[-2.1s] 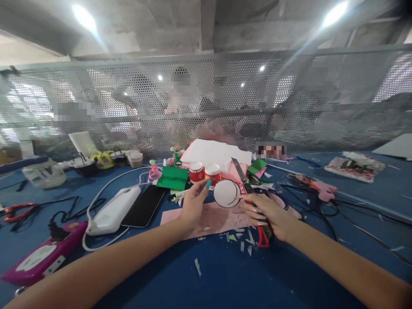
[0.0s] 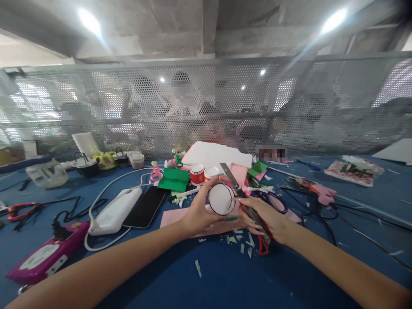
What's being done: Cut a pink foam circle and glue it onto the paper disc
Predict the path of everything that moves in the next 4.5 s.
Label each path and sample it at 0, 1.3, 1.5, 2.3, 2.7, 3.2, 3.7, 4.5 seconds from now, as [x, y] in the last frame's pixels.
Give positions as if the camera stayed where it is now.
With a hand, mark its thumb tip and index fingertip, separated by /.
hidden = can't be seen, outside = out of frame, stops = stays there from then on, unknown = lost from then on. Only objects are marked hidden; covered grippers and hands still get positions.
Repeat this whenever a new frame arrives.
white paper disc: [221, 199] [227, 209] stops
red utility knife: [248, 206] [274, 184] [273, 184] [276, 187] [279, 186] [270, 183] [261, 182] [277, 188]
left hand: [230, 219]/[219, 178] [230, 230]/[227, 193] [229, 227]/[227, 194] [229, 221]/[233, 200] [230, 223]/[233, 202] [231, 223]/[236, 203] stops
right hand: [237, 199]/[247, 214] [267, 169]/[266, 189] [266, 172]/[266, 188] [269, 174]/[267, 194] [271, 176]/[267, 192] [265, 176]/[259, 189] [258, 180]/[258, 177] [271, 178]/[261, 189]

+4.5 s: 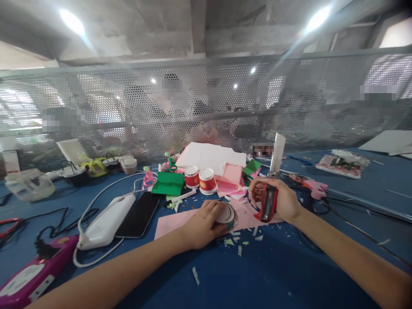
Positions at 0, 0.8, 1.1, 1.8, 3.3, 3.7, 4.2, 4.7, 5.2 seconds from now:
red utility knife: [270, 189] [264, 187] [264, 187] [266, 187] [261, 189] [256, 187] [251, 186] [251, 179] [254, 186]
right hand: [264, 179]/[255, 190] [254, 174]/[251, 189] [256, 178]/[256, 187] [261, 179]/[257, 190] [252, 192]/[248, 184] [243, 187]/[246, 192] [243, 188]/[246, 194] [255, 174]/[246, 185] [248, 182]/[252, 199]

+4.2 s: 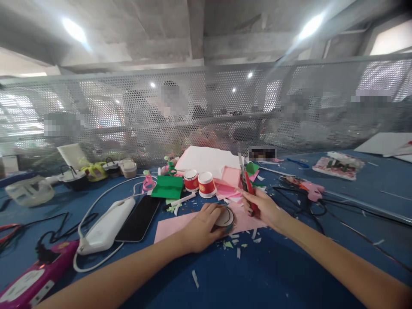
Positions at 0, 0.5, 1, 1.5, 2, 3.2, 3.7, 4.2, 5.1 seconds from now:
white paper disc: [224, 217] [225, 217] [226, 216] [226, 217] [225, 217] [221, 217] [217, 216] [193, 202] [186, 202]
red utility knife: [249, 189] [249, 182] [252, 189] [254, 187] [251, 190] [289, 170] hidden hidden hidden
dark blue scissors: [253, 204] [253, 204] [253, 204] [253, 204] [253, 204] [253, 204] [253, 204] [254, 203] [261, 191]
left hand: [226, 230]/[229, 213] [227, 230]/[228, 214] [228, 231]/[230, 212] [227, 230]/[231, 212] [227, 231]/[230, 212] [226, 231]/[226, 206] [223, 228]/[221, 205] [196, 206]/[197, 193] unknown
right hand: [242, 191]/[245, 197] [253, 177]/[245, 188] [247, 185]/[250, 201] [248, 190]/[253, 203] [245, 192]/[246, 199] [271, 181]/[274, 179] unknown

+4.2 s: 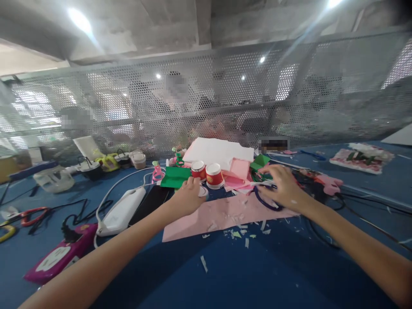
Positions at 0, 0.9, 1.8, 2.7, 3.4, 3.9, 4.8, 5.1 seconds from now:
long pink foam strip: [230, 213] [230, 213] [230, 213] [233, 210] [230, 209] [230, 210] [218, 171] [212, 180]
dark blue scissors: [265, 194] [271, 182] [278, 185] stops
right hand: [260, 187]/[260, 176] [277, 186]/[268, 176] [230, 264]/[207, 230] [242, 204]/[236, 189] [243, 205]/[241, 195] [244, 201]/[233, 194] [260, 183]/[259, 186] [260, 180]/[256, 183]

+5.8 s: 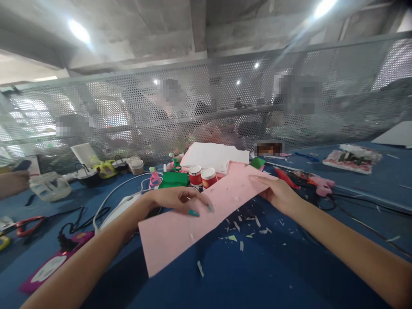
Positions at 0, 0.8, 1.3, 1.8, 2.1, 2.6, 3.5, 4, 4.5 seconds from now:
long pink foam strip: [207, 211] [196, 236] [196, 236] [196, 236] [196, 236] [204, 238] stops
red and white paper cup: [209, 179] [211, 179] [243, 206] [236, 211] [231, 207] [242, 205] stops
white marker pen: hidden hidden hidden hidden hidden hidden [190, 169] [264, 224] [326, 180]
left hand: [198, 216]/[212, 209] [212, 184]/[213, 164] [244, 207]/[241, 181] [244, 233]/[237, 199] [239, 229]/[231, 196] [180, 197]/[180, 192] [179, 185]/[182, 179] [237, 232]/[235, 229] [219, 215]/[223, 224]
right hand: [253, 177]/[250, 175] [269, 182]/[276, 181] [270, 176]/[271, 187] [246, 205]/[254, 212] [253, 208]/[260, 215] [250, 187]/[243, 179] [249, 189]/[248, 177] [242, 218]/[263, 231] [290, 174]/[307, 199]

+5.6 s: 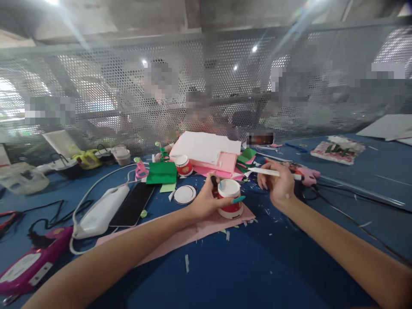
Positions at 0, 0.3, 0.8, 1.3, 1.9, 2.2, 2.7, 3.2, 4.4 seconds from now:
red and white paper cup: [230, 198] [228, 198] [225, 198] [217, 189] [226, 199] stops
white marker pen: [276, 173] [277, 176] [268, 183] [267, 197] [277, 191] [271, 197] [270, 203] [261, 220] [262, 208]
black marker cap: [214, 181] [212, 181] [209, 180] [197, 178] [210, 181] [208, 181] stops
left hand: [236, 202]/[219, 187] [235, 200]/[222, 183] [234, 201]/[216, 184] [216, 178]/[204, 177] [234, 203]/[215, 186] [229, 196]/[216, 183] [229, 197]/[210, 185] stops
right hand: [273, 161]/[266, 173] [273, 165]/[266, 177] [266, 173]/[260, 191] [261, 185]/[262, 212] [265, 179]/[259, 185] [253, 187]/[260, 202] [251, 194]/[259, 211] [242, 214]/[256, 226] [246, 201]/[254, 217]

